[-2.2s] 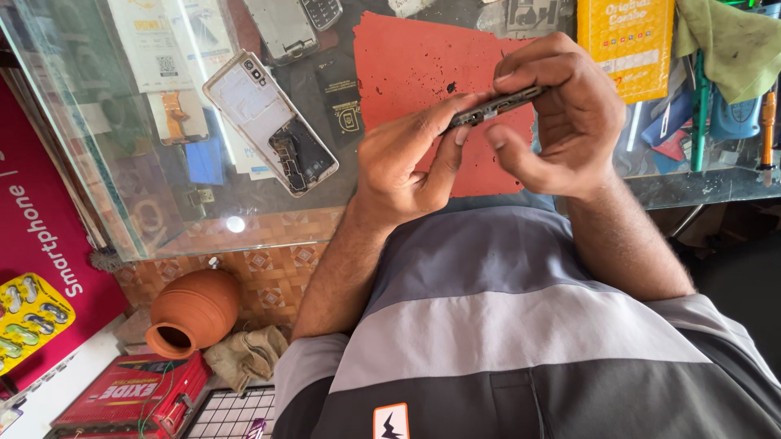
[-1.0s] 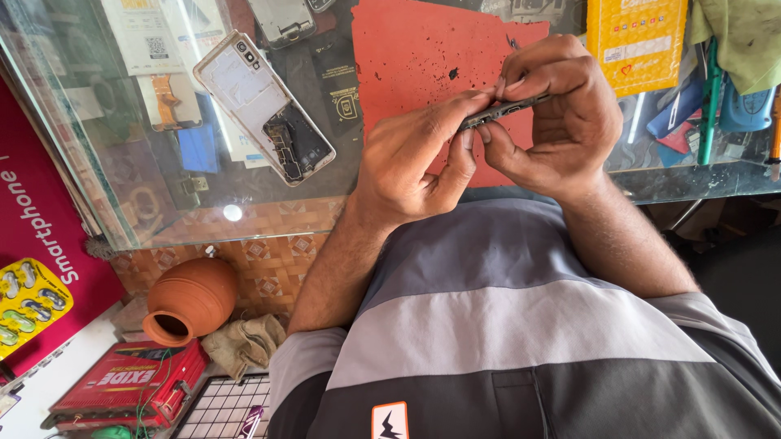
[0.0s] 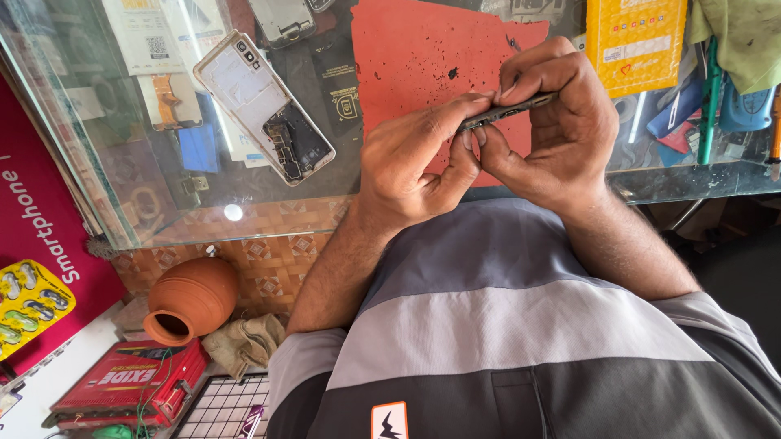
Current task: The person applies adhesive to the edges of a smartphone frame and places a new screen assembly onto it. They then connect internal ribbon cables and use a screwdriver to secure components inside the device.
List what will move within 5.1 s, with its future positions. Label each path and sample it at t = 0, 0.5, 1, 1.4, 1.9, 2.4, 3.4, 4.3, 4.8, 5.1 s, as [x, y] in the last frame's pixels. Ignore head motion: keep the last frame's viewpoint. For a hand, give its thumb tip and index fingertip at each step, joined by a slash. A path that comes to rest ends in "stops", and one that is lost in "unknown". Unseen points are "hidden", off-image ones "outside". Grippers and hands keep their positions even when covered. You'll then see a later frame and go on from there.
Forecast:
opened smartphone frame with battery and orange ribbon cable: [500, 113] [511, 119] [509, 110] [509, 111] [507, 108] [510, 107] [507, 100] [511, 88] [517, 94] [515, 96]
left hand: [462, 130]/[473, 98] [463, 133]/[484, 102] [478, 128]/[481, 98] [476, 127]/[479, 97] [468, 128]/[480, 92] [474, 127]/[483, 94] [477, 118]/[483, 89] [495, 109]/[486, 58] [507, 111]/[510, 87] [506, 111]/[503, 99]
right hand: [479, 129]/[517, 93] [486, 132]/[526, 103] [489, 127]/[526, 95] [489, 129]/[524, 100] [491, 132]/[523, 89] [493, 128]/[525, 93] [489, 116]/[523, 86] [504, 103]/[544, 60] [520, 109]/[558, 68] [518, 109]/[553, 71]

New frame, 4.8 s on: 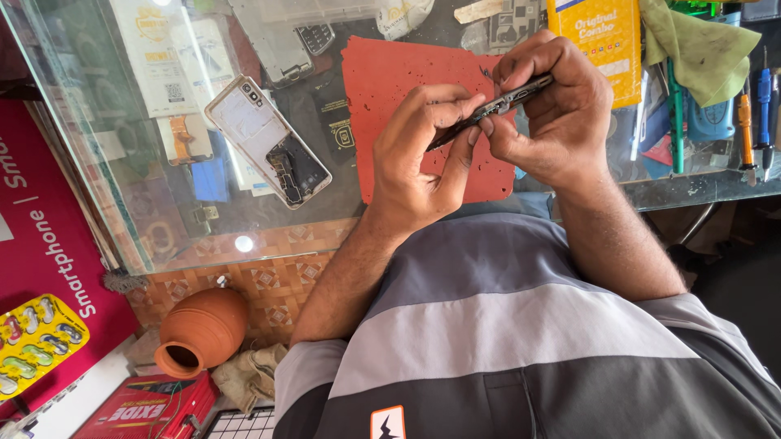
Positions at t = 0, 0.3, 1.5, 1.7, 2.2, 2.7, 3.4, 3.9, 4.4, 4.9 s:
opened smartphone frame with battery and orange ribbon cable: [488, 112] [486, 114] [474, 119] [481, 127] [479, 127] [426, 129] [441, 139] [428, 148] [427, 147] [415, 130]
small black phone speaker module: [286, 177] [286, 177] [286, 177] [286, 177] [286, 177] [286, 177] [286, 177] [273, 178] [333, 171] [417, 125]
left hand: [474, 127]/[472, 105] [473, 127]/[468, 116] [490, 153]/[465, 76] [508, 193]/[472, 77] [495, 168]/[479, 80] [458, 152]/[459, 89] [479, 163]/[467, 96] [298, 164]/[272, 155] [320, 155]/[317, 132] [430, 163]/[443, 144]
right hand: [490, 125]/[518, 87] [488, 125]/[514, 91] [489, 120]/[513, 71] [494, 126]/[519, 66] [487, 140]/[520, 84] [578, 89]/[607, 66] [540, 106]/[560, 77] [512, 110]/[526, 84] [479, 154]/[476, 129] [569, 77]/[586, 61]

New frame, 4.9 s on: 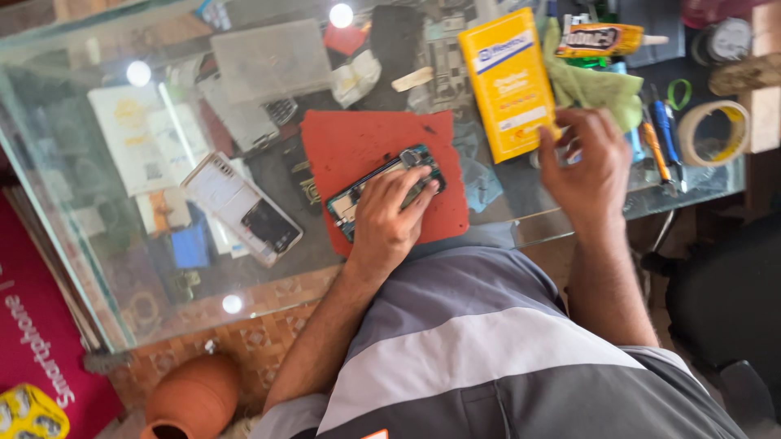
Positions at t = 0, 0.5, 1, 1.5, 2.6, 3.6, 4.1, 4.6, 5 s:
small black phone speaker module: [414, 162] [411, 157] [434, 144] [403, 165] [468, 201] [461, 191] [456, 192] stops
grimy squeeze bottle with nozzle: [747, 76] [747, 76] [630, 132] [514, 189] [569, 239] [758, 164] outside outside outside
green toothbrush: [634, 166] [634, 166] [634, 166] [634, 166] [634, 166] [634, 166] [634, 166] [648, 144] [696, 197]
light green cloth: [596, 88] [596, 88] [596, 88] [596, 88] [596, 88] [596, 88] [596, 88] [596, 88] [655, 135]
left hand: [422, 196]/[435, 180] [413, 188]/[423, 177] [442, 221]/[431, 142] [403, 185]/[396, 145] [460, 199]/[461, 172] [444, 187]/[445, 162] [438, 188]/[439, 166] stops
right hand: [544, 128]/[558, 117] [742, 90]/outside outside [511, 201]/[517, 164] [540, 248]/[561, 217] [715, 181]/[763, 178] outside [615, 168]/[633, 168] [667, 212]/[685, 203]

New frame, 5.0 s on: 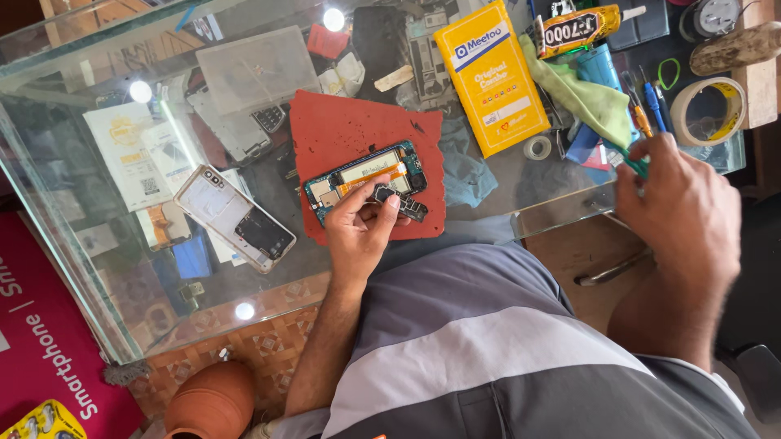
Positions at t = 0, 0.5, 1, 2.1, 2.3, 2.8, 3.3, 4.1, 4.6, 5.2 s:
small black phone speaker module: [402, 202] [401, 207] [386, 204] [393, 211] [393, 213] [396, 218] [389, 206] [414, 205] [447, 161] [451, 149]
green toothbrush: [630, 159] [605, 141] [459, 211] [475, 186] [471, 184] [467, 183] [463, 217] [552, 112] stops
light green cloth: [588, 100] [588, 47] [580, 51] stops
left hand: [395, 199]/[389, 174] [393, 202]/[388, 178] [379, 200]/[376, 179] [382, 203]/[378, 180] [383, 203]/[381, 179] [385, 207]/[384, 183] [379, 199]/[376, 176] [399, 202]/[397, 193] [431, 213]/[382, 147] [408, 190]/[384, 160]
right hand: [627, 171]/[643, 158] [603, 154]/[607, 134] [483, 230]/[444, 208] [487, 205]/[457, 193] [484, 208]/[455, 190] [480, 208]/[450, 187] [483, 221]/[451, 213] [473, 191]/[464, 166] [467, 175]/[467, 160] [450, 168]/[442, 153]

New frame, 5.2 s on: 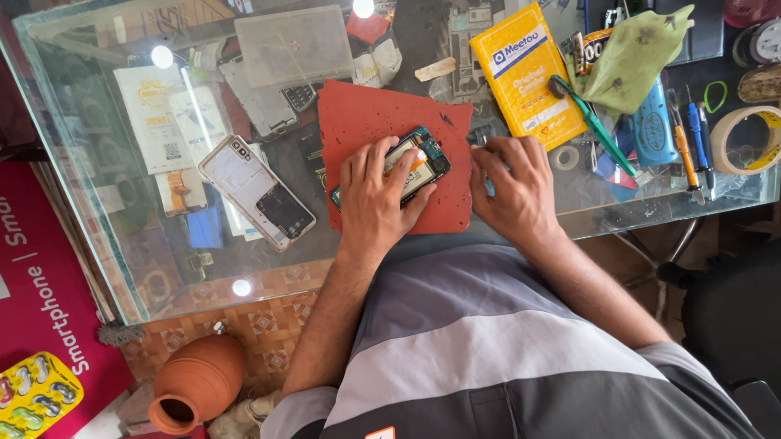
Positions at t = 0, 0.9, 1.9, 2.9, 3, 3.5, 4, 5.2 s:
small black phone speaker module: [483, 146] [452, 152] [488, 152] [467, 145] [450, 147] [442, 150] stops
right hand: [478, 166]/[474, 150] [448, 157]/[432, 133] [483, 166]/[495, 140] [473, 176]/[462, 132] [461, 180]/[442, 135] [455, 180]/[428, 138] [460, 180]/[430, 146] [457, 173]/[432, 148]

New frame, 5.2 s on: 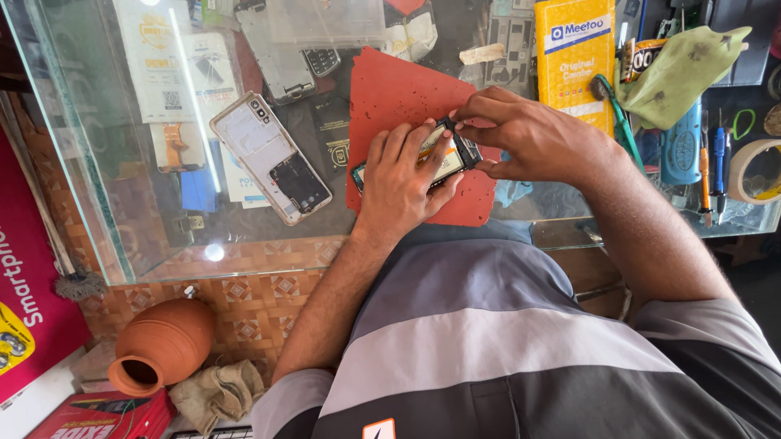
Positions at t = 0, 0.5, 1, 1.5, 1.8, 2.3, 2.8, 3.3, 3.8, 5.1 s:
opened smartphone frame with battery and orange ribbon cable: [415, 160] [415, 159] [415, 160] [414, 159] [414, 158] [414, 156] [412, 150] [420, 155] [430, 142] [430, 142]
green toothbrush: [621, 126] [621, 126] [621, 126] [621, 126] [621, 126] [621, 126] [621, 126] [631, 137] [618, 159] [618, 159]
orange screwdriver: [704, 177] [704, 177] [704, 177] [704, 177] [704, 177] [704, 177] [704, 177] [704, 177] hidden [742, 171]
red work mat: [423, 139] [423, 139] [423, 139] [423, 139] [423, 139] [423, 139] [426, 129] [435, 134] [444, 124] [444, 124]
left hand: [458, 177]/[446, 134] [457, 177]/[446, 134] [457, 178]/[446, 135] [457, 178]/[446, 134] [459, 176]/[451, 131] [462, 181]/[458, 135] [453, 176]/[462, 140] [450, 133]/[449, 116] [466, 141]/[454, 140] [244, 152]/[235, 143]
right hand: [483, 168]/[461, 139] [492, 169]/[463, 125] [485, 167]/[463, 130] [480, 169]/[460, 131] [479, 168]/[455, 115] [477, 170]/[460, 101] [643, 133]/[646, 118] [641, 155]/[643, 143] [729, 171]/[720, 163] [733, 179]/[747, 173]

